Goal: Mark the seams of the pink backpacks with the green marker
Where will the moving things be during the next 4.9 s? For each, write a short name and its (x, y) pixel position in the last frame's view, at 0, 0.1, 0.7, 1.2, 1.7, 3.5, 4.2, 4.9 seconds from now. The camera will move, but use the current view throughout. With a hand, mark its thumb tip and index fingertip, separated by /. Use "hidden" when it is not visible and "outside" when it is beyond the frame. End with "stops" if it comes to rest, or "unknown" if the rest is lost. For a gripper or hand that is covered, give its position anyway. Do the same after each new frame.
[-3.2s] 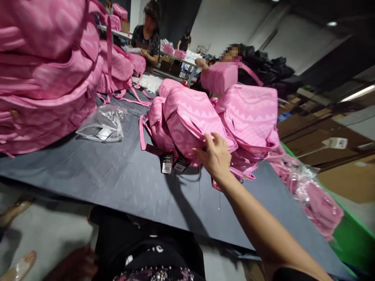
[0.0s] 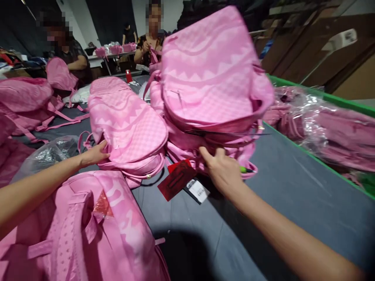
pink patterned backpack: (94, 234) (94, 234) (94, 234) (96, 236) (94, 256) (103, 232) (89, 229) (77, 233)
green marker: (244, 169) (249, 175) (219, 192) (88, 280) outside hidden (93, 266) outside
stack of pink backpacks: (211, 98) (219, 99) (189, 108) (176, 133) stops
left hand: (114, 154)/(113, 143) (114, 149)/(118, 138) (34, 179)/(37, 158) outside/(40, 270) outside (89, 243)/(91, 227) (80, 240)/(80, 228) (54, 259)/(50, 249)
right hand: (211, 157)/(201, 148) (214, 160)/(207, 151) (171, 170)/(172, 159) outside/(73, 278) (78, 274)/(61, 261) unknown

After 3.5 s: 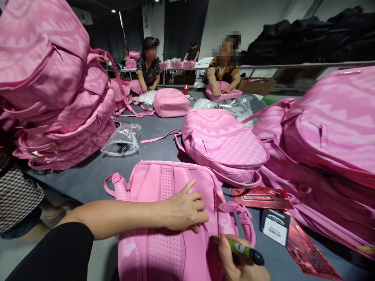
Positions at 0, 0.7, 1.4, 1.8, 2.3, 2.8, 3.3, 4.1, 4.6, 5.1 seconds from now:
pink patterned backpack: (173, 222) (163, 213) (159, 212) (168, 245) (176, 250) (174, 252) (176, 252) (171, 250) (174, 253) (174, 260)
green marker: hidden (235, 255) (240, 272) outside (188, 266) (203, 246) (204, 238) (192, 229) (192, 231) (174, 251)
left hand: (203, 230)/(199, 216) (198, 223)/(191, 213) (195, 229)/(183, 218) (196, 263)/(173, 242) (172, 202)/(185, 175) (181, 205)/(206, 184) (180, 196)/(196, 177) (180, 198)/(195, 177) (179, 197)/(193, 176) (155, 217)/(178, 186)

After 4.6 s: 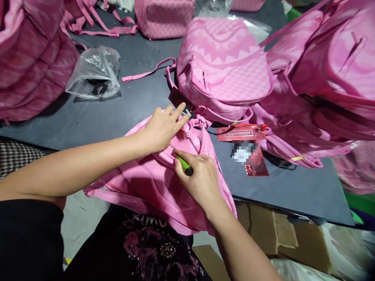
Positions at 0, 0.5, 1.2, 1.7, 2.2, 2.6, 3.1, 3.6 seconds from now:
pink patterned backpack: (164, 178) (164, 191) (163, 186) (166, 182) (162, 179) (158, 179) stops
green marker: (183, 163) (167, 179) (164, 163) (164, 160) (153, 155) stops
left hand: (171, 138)/(189, 115) (147, 157)/(173, 125) (144, 146)/(163, 112) (140, 140)/(159, 108) (141, 137)/(154, 108) stops
right hand: (176, 159)/(173, 152) (161, 175)/(154, 165) (157, 161)/(152, 153) (159, 158)/(153, 151) (150, 153)/(144, 147) (149, 151)/(143, 145) (149, 151)/(144, 145) (149, 154)/(143, 147)

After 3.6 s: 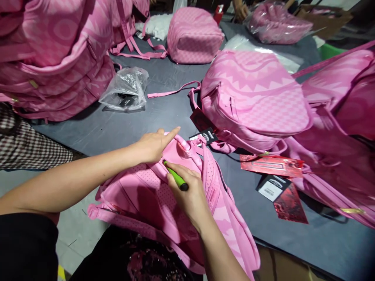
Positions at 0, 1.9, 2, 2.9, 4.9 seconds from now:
pink patterned backpack: (173, 207) hidden hidden hidden (156, 176)
clear plastic bag of tags: (125, 90) (143, 109) (145, 110) (145, 115) (145, 115)
left hand: (161, 153)/(178, 129) (155, 126)/(153, 123) (153, 124)/(151, 121) (89, 100)/(100, 111) (156, 174)/(146, 155)

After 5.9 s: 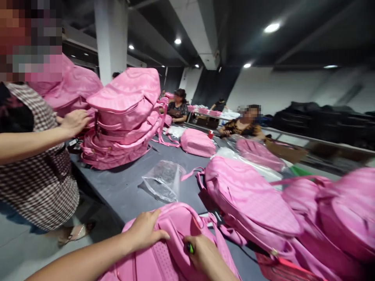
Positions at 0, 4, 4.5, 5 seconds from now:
clear plastic bag of tags: (164, 180) (164, 180) (166, 175) (171, 185)

